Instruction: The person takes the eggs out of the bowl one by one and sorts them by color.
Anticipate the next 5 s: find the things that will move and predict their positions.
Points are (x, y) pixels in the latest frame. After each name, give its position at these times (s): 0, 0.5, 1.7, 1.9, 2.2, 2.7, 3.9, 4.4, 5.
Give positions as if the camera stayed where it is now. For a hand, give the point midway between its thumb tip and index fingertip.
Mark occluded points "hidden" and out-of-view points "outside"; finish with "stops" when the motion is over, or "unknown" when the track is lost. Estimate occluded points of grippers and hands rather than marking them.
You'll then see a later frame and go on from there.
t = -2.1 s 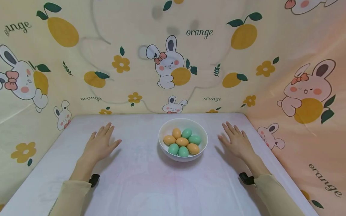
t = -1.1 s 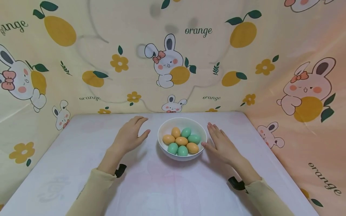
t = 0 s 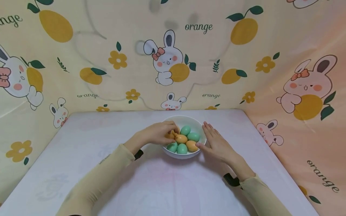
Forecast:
green egg: (172, 147) (172, 147) (172, 145) (172, 144) (172, 142) (173, 139) (156, 124) (139, 124) (120, 129)
left hand: (180, 138) (178, 145) (178, 147) (178, 145) (177, 143) (178, 140) (159, 125) (143, 125) (125, 129)

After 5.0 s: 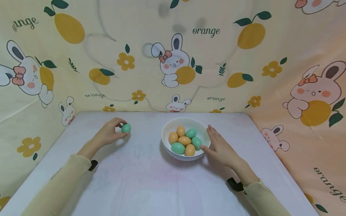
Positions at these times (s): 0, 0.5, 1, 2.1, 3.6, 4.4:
green egg: (126, 128) (116, 133) (115, 134) (113, 133) (107, 133) (107, 133)
left hand: (130, 129) (121, 133) (119, 134) (120, 131) (166, 122) (186, 139)

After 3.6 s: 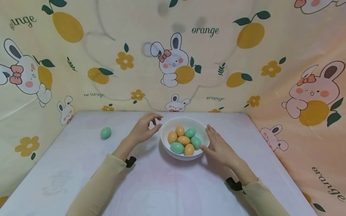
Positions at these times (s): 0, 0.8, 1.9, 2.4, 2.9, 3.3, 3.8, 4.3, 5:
green egg: (177, 148) (177, 148) (179, 148) (179, 148) (179, 147) (179, 146) (181, 141) (175, 132) (154, 125)
left hand: (165, 122) (185, 139) (186, 147) (185, 147) (185, 148) (186, 147) (186, 142) (180, 133) (158, 126)

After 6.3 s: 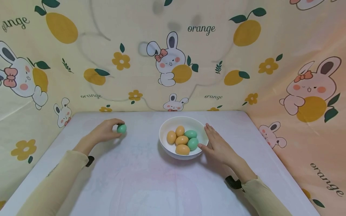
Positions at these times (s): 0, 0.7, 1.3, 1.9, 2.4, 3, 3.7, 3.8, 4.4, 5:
green egg: (122, 128) (114, 132) stops
left hand: (126, 129) (120, 133) (119, 134) (119, 134) (127, 127) (150, 123) (181, 127) (184, 128) (196, 138) (199, 144)

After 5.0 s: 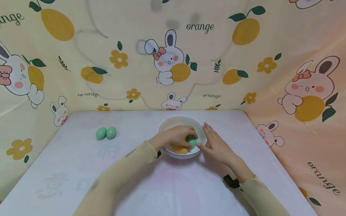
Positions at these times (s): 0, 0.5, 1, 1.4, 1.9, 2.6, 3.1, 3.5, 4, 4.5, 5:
green egg: (191, 142) (191, 142) (191, 143) (191, 141) (189, 136) (179, 128) (168, 124) (157, 120) (142, 123) (130, 127) (123, 131)
left hand: (198, 144) (197, 144) (198, 144) (197, 142) (194, 137) (184, 130) (173, 124) (162, 121) (148, 123) (135, 128) (128, 131)

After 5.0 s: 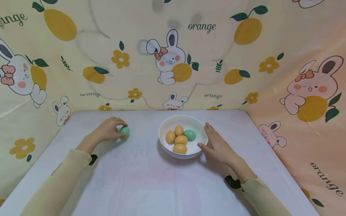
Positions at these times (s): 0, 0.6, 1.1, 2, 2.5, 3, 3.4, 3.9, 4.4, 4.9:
left hand: (130, 131) (128, 132) (128, 131) (134, 126) (148, 122) (165, 122) (177, 124) (188, 132) (192, 135) (196, 138)

